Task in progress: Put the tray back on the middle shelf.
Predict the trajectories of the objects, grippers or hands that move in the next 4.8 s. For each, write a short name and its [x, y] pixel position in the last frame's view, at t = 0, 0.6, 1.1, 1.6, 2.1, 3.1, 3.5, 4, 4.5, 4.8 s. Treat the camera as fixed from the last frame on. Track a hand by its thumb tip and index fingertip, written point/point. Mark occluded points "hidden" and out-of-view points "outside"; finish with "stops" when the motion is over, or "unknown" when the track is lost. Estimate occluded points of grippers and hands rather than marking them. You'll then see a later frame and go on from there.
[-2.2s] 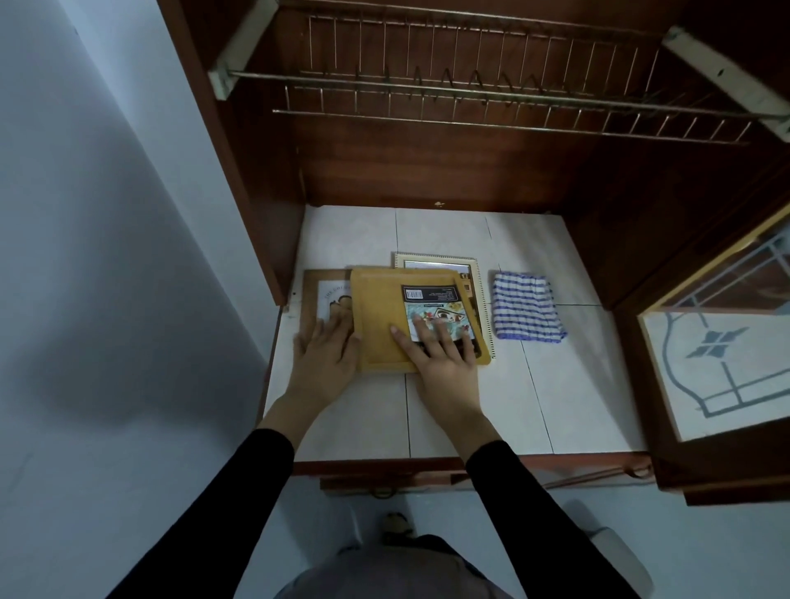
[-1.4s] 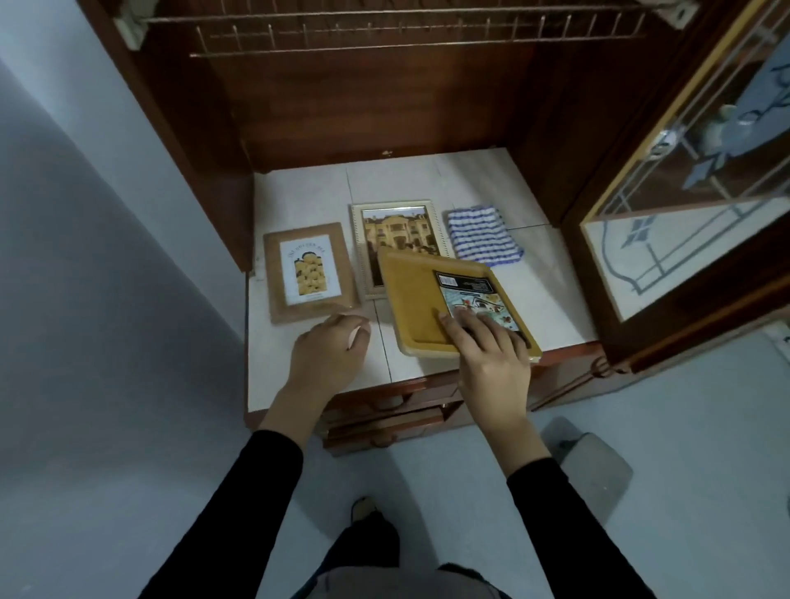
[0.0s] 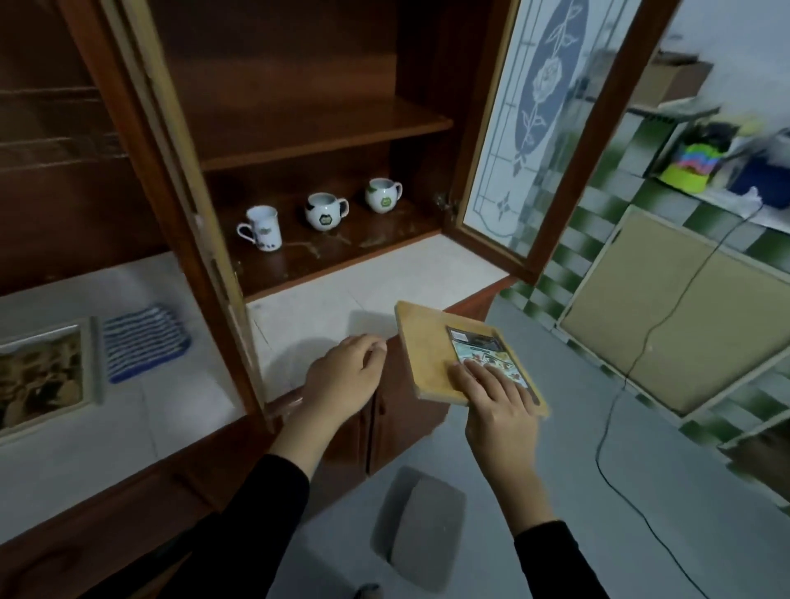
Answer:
yellow food tray: [467, 357] [386, 167] [324, 134] [288, 134] [287, 134] [251, 129] stops
left hand: [379, 340]/[385, 338] [343, 161]/[324, 148] [291, 136]/[268, 133] [257, 143]/[232, 139] [275, 145]/[236, 133] [245, 140]/[210, 133] [241, 140]/[208, 135] [241, 142]/[208, 137] [259, 150]/[233, 132] [289, 177]/[279, 166]
right hand: [478, 390]/[460, 365] [407, 190]/[386, 171] [350, 174]/[323, 149] [310, 158]/[286, 145] [326, 147]/[335, 122] [288, 135]/[300, 120] [288, 137]/[300, 120] [286, 137]/[299, 119] [294, 141]/[300, 116] [324, 171]/[322, 143]

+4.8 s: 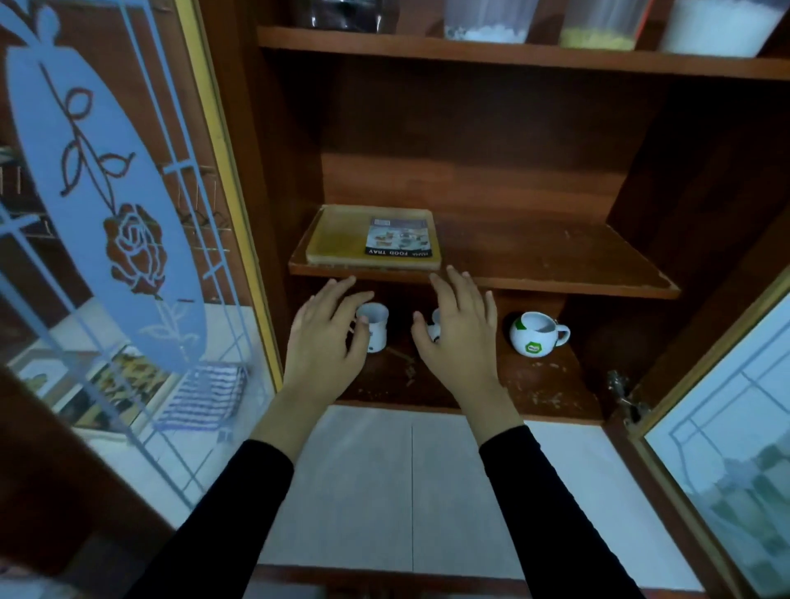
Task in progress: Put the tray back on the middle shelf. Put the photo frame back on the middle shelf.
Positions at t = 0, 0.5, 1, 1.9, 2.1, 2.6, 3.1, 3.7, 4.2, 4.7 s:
brown photo frame: [34, 386] [34, 386] [34, 386] [34, 386] [34, 386] [34, 386] [34, 386] [37, 393] [41, 399] [2, 428]
white photo frame with family picture: [117, 389] [117, 389] [117, 389] [117, 389] [117, 389] [117, 389] [117, 389] [112, 385] [111, 387] [81, 418]
left hand: [362, 313]/[365, 292] [397, 500]/[391, 475] outside outside outside outside outside [5, 407]/[37, 392] [10, 416]/[40, 395] outside/[2, 418]
right hand: [420, 313]/[435, 277] [440, 502]/[454, 455] outside outside outside outside/[6, 489] [36, 446]/[68, 420] [51, 416]/[96, 395] [51, 422]/[92, 398] [12, 462]/[60, 429]

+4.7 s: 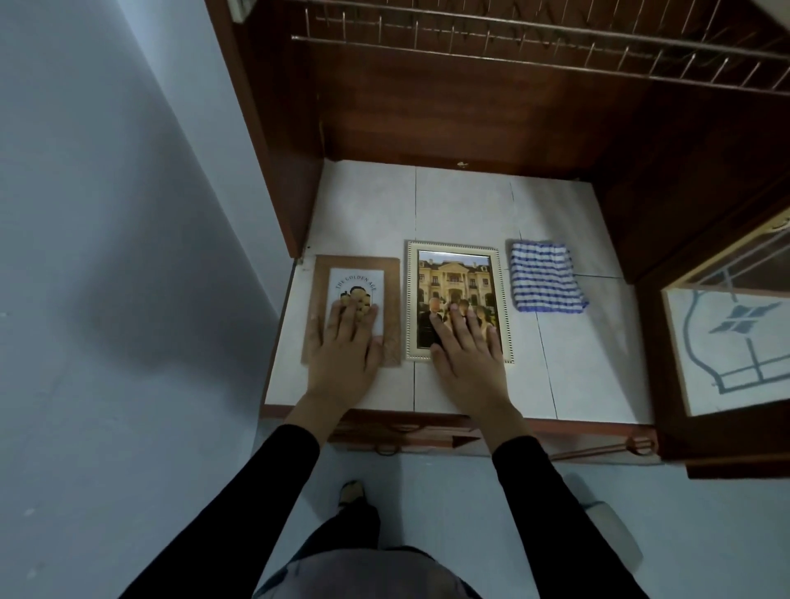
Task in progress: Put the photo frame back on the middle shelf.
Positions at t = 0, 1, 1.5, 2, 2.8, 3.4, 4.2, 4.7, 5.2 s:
brown photo frame: [354, 309] [355, 381] [350, 395] [388, 462] outside outside outside outside outside
white photo frame with family picture: [457, 301] [472, 373] [480, 401] [526, 503] outside outside outside outside outside
left hand: [376, 334]/[370, 300] [407, 452]/[372, 373] [344, 458]/[368, 394] [352, 535]/[411, 491] outside outside outside outside outside
right hand: [436, 344]/[436, 312] [461, 438]/[449, 384] [471, 492]/[450, 425] [519, 598]/[501, 534] outside outside outside outside outside

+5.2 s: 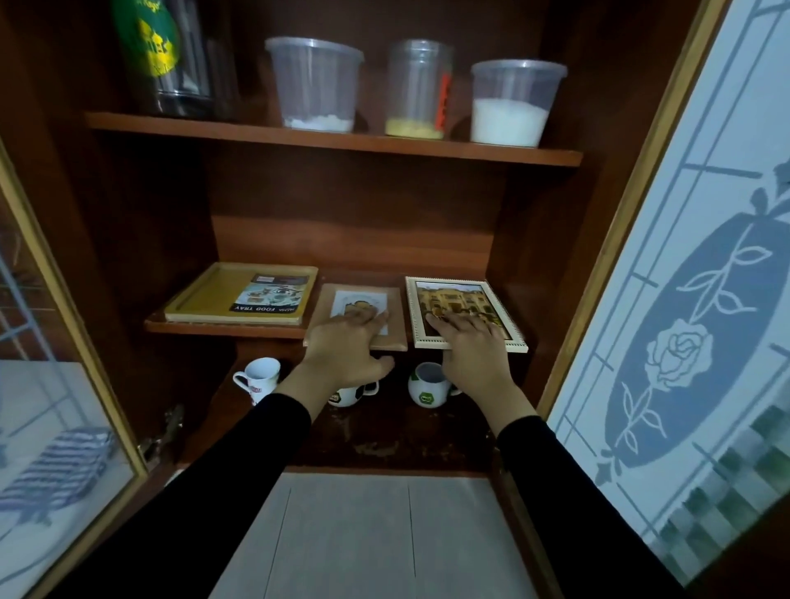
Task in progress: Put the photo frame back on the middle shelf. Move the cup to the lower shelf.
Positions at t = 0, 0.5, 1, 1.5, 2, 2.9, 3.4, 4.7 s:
brown photo frame: [358, 316] [355, 306] [353, 301] [355, 300] [356, 300] [350, 296] stops
round white mug with black patches: [347, 392] [347, 392] [347, 392] [347, 392] [347, 392] [347, 392] [347, 392] [367, 367]
left hand: [390, 353]/[389, 304] [386, 315]/[382, 297] [384, 310]/[382, 292] [387, 309]/[384, 292] [387, 308]/[379, 290] [375, 425]/[382, 418] [385, 396]/[375, 387] [345, 397]/[357, 413]
right hand: [446, 349]/[431, 308] [415, 321]/[424, 300] [414, 317]/[423, 297] [415, 317]/[423, 298] [415, 317]/[428, 302] [436, 432]/[435, 429] [460, 387]/[460, 380] [436, 397]/[430, 402]

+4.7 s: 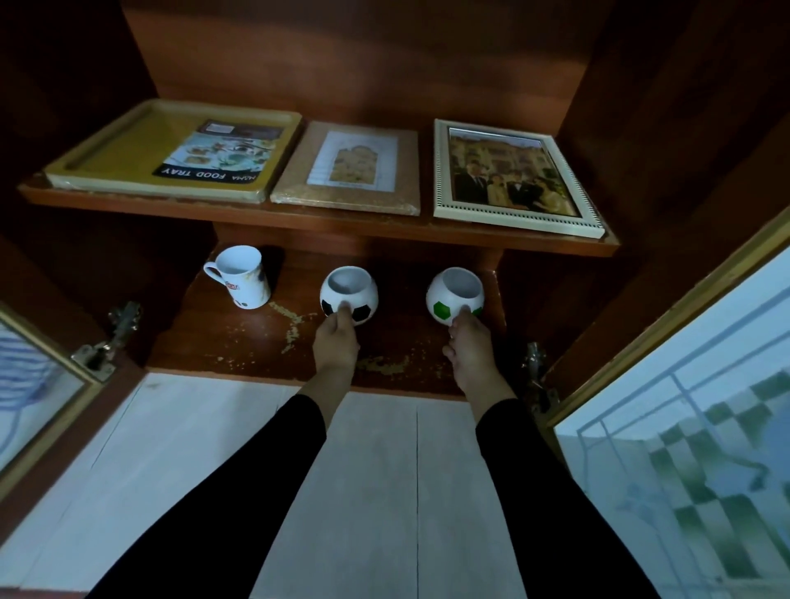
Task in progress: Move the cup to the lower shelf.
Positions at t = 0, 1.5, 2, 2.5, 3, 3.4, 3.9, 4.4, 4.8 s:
round white mug with black patches: [349, 295] outside hidden outside outside outside outside outside outside
round white mug with green patches: [456, 296] outside outside outside outside outside outside outside outside
left hand: [343, 302]/[359, 323] outside unknown
right hand: [460, 308]/[451, 312] outside outside outside outside outside outside outside outside

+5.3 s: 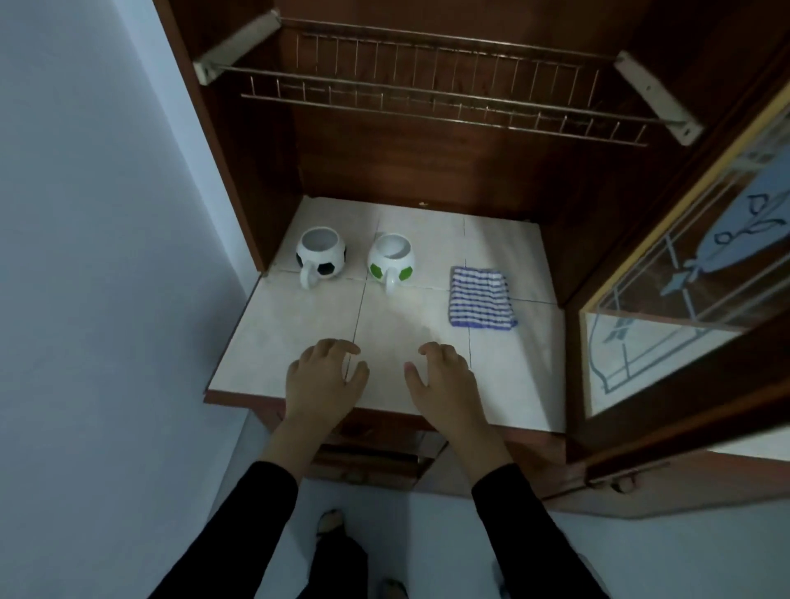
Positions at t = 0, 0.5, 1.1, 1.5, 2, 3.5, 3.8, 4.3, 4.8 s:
left hand: [362, 364]/[355, 353] [418, 491]/[416, 471] outside outside/[691, 590] [747, 513]/[729, 510] [632, 263]/[610, 249] [605, 245]/[594, 232] [607, 255]/[604, 240] [653, 274]/[642, 255]
right hand: [409, 362]/[420, 347] [457, 499]/[468, 480] outside outside outside [673, 281]/[665, 259] [646, 271]/[646, 244] [645, 265]/[638, 247] [659, 255]/[642, 256]

